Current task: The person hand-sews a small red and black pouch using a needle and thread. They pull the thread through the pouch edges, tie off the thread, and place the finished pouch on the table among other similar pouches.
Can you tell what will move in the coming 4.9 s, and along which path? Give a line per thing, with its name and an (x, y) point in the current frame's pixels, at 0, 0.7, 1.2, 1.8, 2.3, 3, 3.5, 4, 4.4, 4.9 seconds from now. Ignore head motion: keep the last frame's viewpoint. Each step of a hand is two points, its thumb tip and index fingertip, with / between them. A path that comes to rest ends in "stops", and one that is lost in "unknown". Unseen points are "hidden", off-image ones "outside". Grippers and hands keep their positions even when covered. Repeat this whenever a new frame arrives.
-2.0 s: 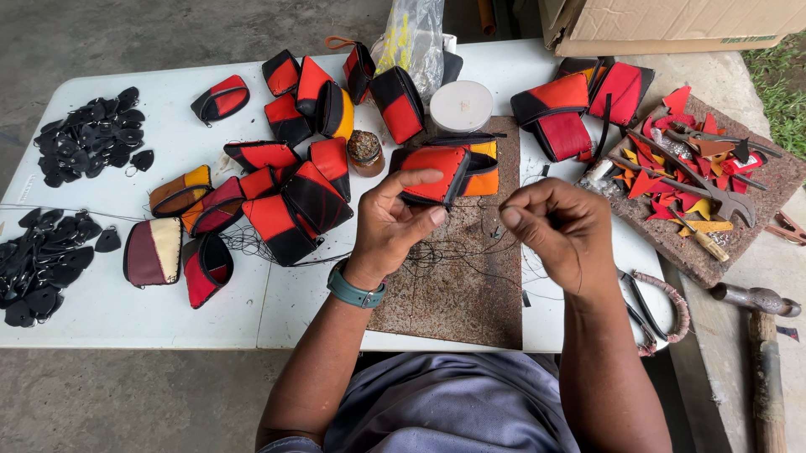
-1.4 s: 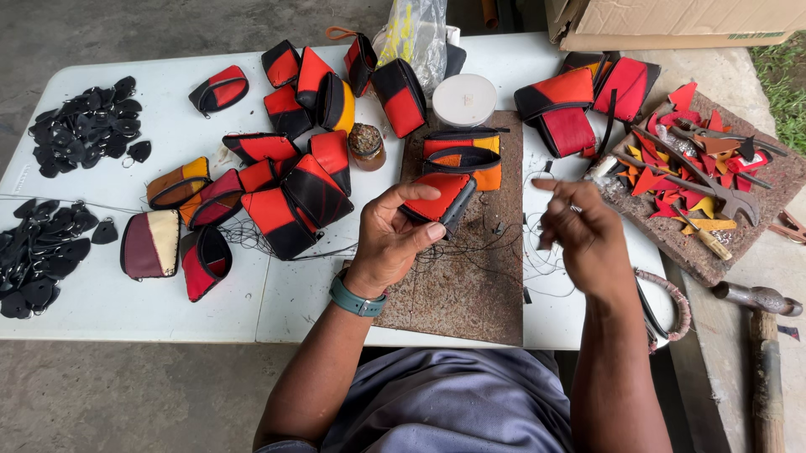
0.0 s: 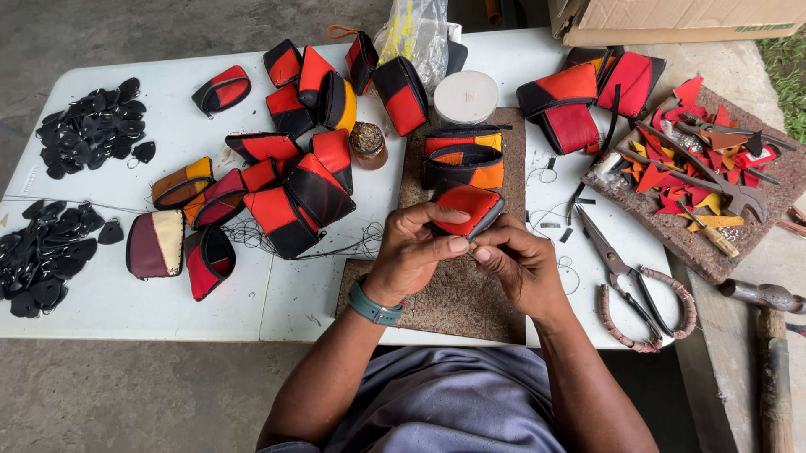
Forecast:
red and black leather pouch: (467, 210) (436, 179) (461, 186) (457, 218) (449, 205) (458, 206) (444, 213) (409, 196) (423, 187) (426, 184)
sewing needle with black thread: hidden (435, 203) (458, 214) (462, 248) (446, 241) (476, 214) hidden hidden hidden (471, 213)
left hand: (461, 242)/(465, 220) (425, 206)/(426, 173) (449, 219)/(454, 187) (445, 232)/(449, 209) (449, 221)/(439, 197) (468, 232)/(462, 200) (474, 229)/(467, 204) (433, 218)/(429, 202) (451, 216)/(444, 198) (458, 219)/(451, 200)
right hand: (479, 251)/(475, 247) (545, 261)/(517, 235) (477, 237)/(477, 232) (506, 198)/(503, 195) (505, 224)/(504, 216) (489, 226)/(498, 217) (478, 205)/(479, 206) (621, 196)/(630, 181) (499, 233)/(515, 218) (478, 220)/(482, 210)

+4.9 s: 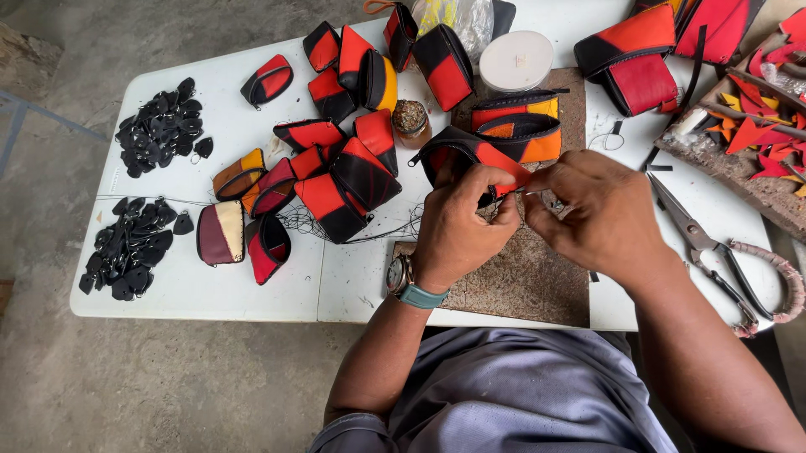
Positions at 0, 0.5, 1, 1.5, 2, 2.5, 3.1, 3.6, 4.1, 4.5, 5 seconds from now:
red and black leather pouch: (476, 164) (450, 164) (483, 160) (472, 173) (502, 178) (532, 214) (533, 208) (517, 208) (503, 207) (500, 207) (490, 211)
left hand: (512, 199)/(504, 180) (488, 192)/(479, 172) (522, 199)/(513, 178) (494, 197)/(480, 178) (507, 197)/(498, 174) (538, 240)/(532, 224) (539, 233)/(527, 201) (515, 212)/(514, 206) (482, 211)/(475, 191) (489, 196)/(486, 190) (390, 189)/(368, 177)
right hand: (535, 199)/(539, 188) (773, 99)/(803, 71) (544, 205)/(542, 191) outside (552, 228)/(545, 194) (640, 130)/(622, 149) (596, 120)/(574, 143) (570, 134)/(548, 153) (549, 137)/(534, 154) (532, 138)/(521, 156) (510, 148)/(507, 165)

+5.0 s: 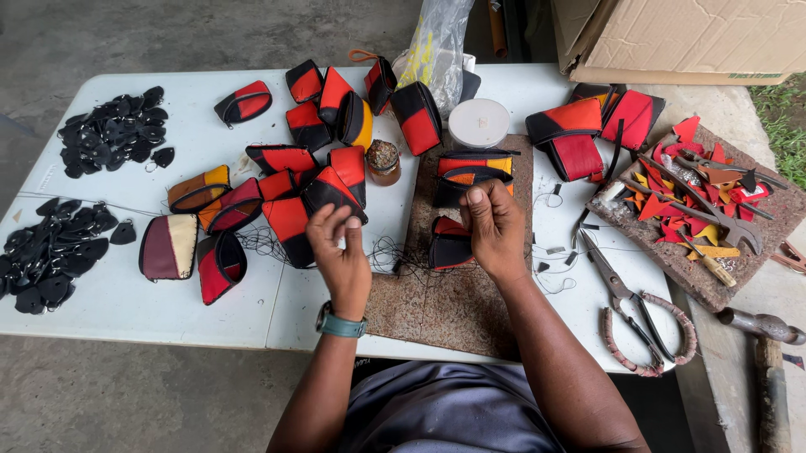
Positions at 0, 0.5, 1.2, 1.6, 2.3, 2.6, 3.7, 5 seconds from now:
red and black leather pouch: (451, 244) (458, 247) (505, 241) (478, 200) (471, 198) (474, 197) (455, 174) (472, 194)
sewing needle with black thread: hidden hidden (568, 189) (539, 203) (498, 221) (493, 221) (480, 190) (484, 209)
left hand: (360, 215)/(340, 202) (454, 241)/(467, 226) (485, 238)/(482, 220) (478, 228)/(471, 199) (477, 223)/(470, 195) (484, 226)/(481, 200) (458, 191)/(450, 167) (476, 209)/(464, 183)
right hand: (473, 191)/(468, 205) (484, 187)/(476, 203) (595, 197)/(570, 210) (557, 233)/(532, 194) (506, 237)/(506, 221) (509, 241)/(505, 225) (523, 245)/(539, 238) (469, 244)/(476, 239)

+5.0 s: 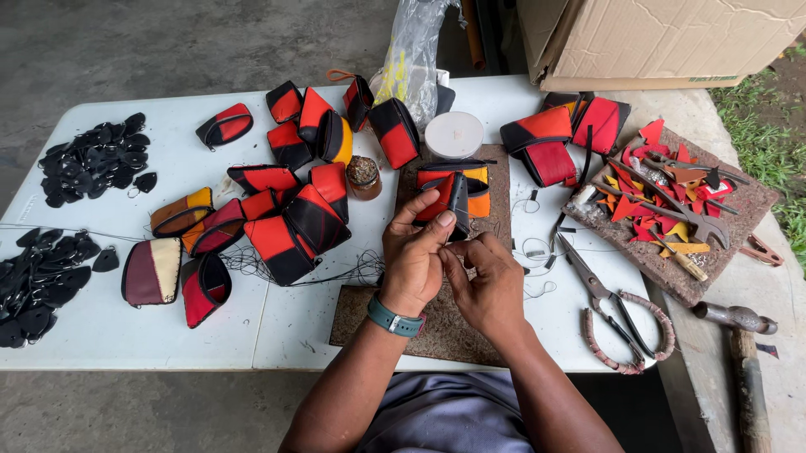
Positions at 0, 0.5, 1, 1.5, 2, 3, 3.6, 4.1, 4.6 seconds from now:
red and black leather pouch: (443, 205) (431, 206) (444, 214) (467, 208) (415, 202) (404, 205) (432, 217) (449, 245) (460, 269)
sewing needle with black thread: (456, 219) (454, 222) (462, 231) (503, 219) hidden hidden hidden hidden hidden
left hand: (448, 219)/(436, 195) (440, 225)/(431, 197) (459, 239)/(451, 211) (500, 245)/(496, 208) (441, 237)/(436, 203) (427, 241)/(424, 203) (432, 246)/(434, 206) (445, 266)/(451, 235) (435, 250)/(450, 255)
right hand: (443, 254)/(450, 249) (454, 263)/(468, 254) (479, 245)/(482, 244) (499, 232)/(504, 223) (549, 253)/(561, 225) (648, 193)/(643, 193) (503, 259)/(508, 219) (549, 176)/(536, 194) (493, 178)/(479, 193)

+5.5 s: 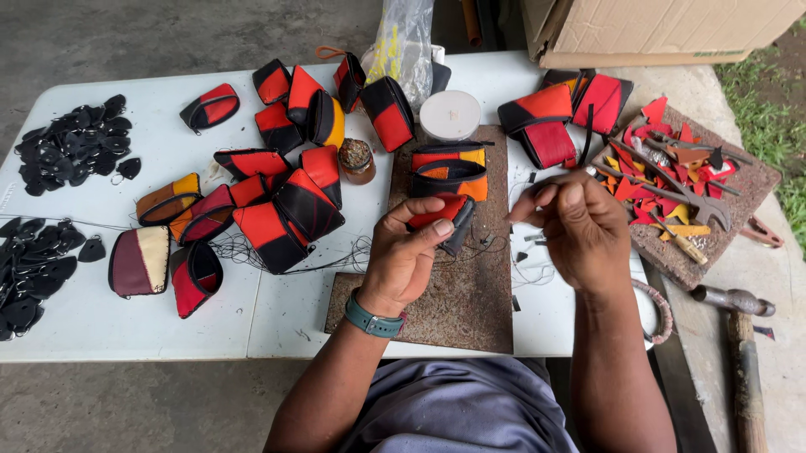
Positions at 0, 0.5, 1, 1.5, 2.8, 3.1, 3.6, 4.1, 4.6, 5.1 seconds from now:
red and black leather pouch: (445, 221) (446, 216) (450, 213) (466, 225) (441, 210) (429, 199) (426, 202) (412, 198) (431, 211) (428, 222)
sewing needle with black thread: hidden (486, 238) (478, 228) (474, 234) (442, 205) (444, 204) (449, 210) (444, 215) (465, 214) hidden
left hand: (445, 228)/(438, 206) (455, 231)/(448, 198) (462, 233)/(458, 204) (469, 239)/(467, 213) (451, 220)/(440, 198) (439, 209)/(426, 190) (439, 210)/(425, 194) (437, 208)/(423, 191) (445, 226)/(439, 204) (456, 241)/(451, 220)
right hand: (572, 190)/(548, 199) (498, 253)/(492, 230) (489, 250)/(484, 233) (486, 240)/(493, 243) (466, 252)/(481, 235) (460, 255)/(469, 243) (449, 256)/(456, 243) (449, 257)/(463, 254) (460, 242)/(471, 218) (470, 244)/(468, 233)

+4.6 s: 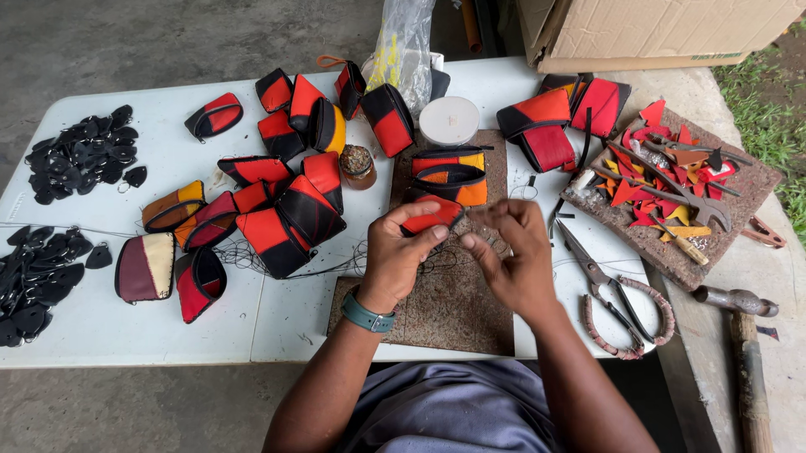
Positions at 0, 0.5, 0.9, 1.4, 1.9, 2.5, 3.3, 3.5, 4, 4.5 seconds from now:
red and black leather pouch: (431, 215) (427, 226) (374, 204) (418, 198) (407, 213) (444, 244) (456, 256) (453, 253) (435, 253) (437, 231)
left hand: (444, 231)/(438, 208) (456, 245)/(450, 224) (397, 225)/(393, 200) (443, 227)/(437, 195) (417, 233)/(415, 203) (448, 248)/(452, 224) (460, 269)/(468, 239) (455, 263)/(461, 233) (435, 261)/(431, 214) (446, 246)/(445, 219)
right hand: (459, 246)/(469, 221) (468, 247)/(466, 236) (744, 177)/(749, 166) (483, 229)/(477, 227) (728, 199)/(761, 160) (537, 184)/(522, 206) (521, 181)/(511, 202) (506, 172)/(492, 196) (473, 183)/(462, 203) (504, 208)/(492, 230)

